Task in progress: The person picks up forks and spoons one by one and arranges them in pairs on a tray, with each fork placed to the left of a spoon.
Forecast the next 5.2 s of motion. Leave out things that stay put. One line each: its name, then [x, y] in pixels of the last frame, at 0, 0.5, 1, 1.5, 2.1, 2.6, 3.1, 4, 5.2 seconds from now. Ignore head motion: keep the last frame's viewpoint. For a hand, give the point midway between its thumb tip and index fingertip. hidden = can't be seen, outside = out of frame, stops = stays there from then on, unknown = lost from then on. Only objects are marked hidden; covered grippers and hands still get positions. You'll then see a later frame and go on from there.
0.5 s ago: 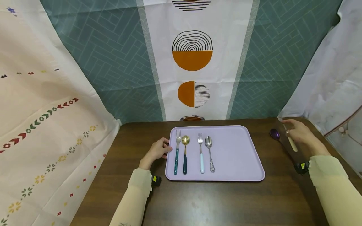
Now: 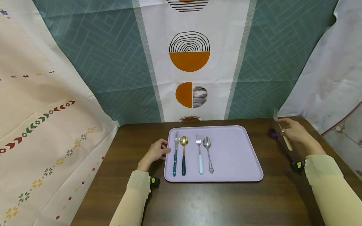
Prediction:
fork with cream handle: [283, 132] [279, 133] [261, 135] [247, 141] [242, 143] [235, 147] [229, 148] [226, 152] [225, 153]
right hand: [281, 127] [275, 128] [256, 130] [242, 137] [237, 139] [230, 143] [225, 145] [222, 149] [221, 150]

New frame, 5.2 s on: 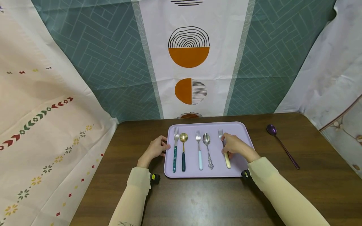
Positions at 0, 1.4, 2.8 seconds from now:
right hand: [221, 146] [235, 133] [258, 128]

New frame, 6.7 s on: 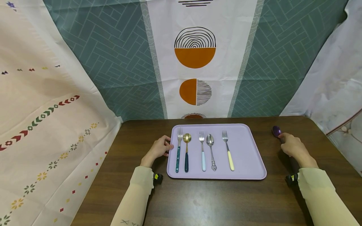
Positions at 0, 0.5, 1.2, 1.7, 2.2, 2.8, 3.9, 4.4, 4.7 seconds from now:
long purple spoon: [286, 148] [281, 145] [271, 142] [261, 142] [252, 143] [242, 147] [239, 150] [237, 149] [236, 149]
right hand: [283, 141] [278, 138] [267, 134] [256, 135] [247, 137] [239, 141] [237, 143] stops

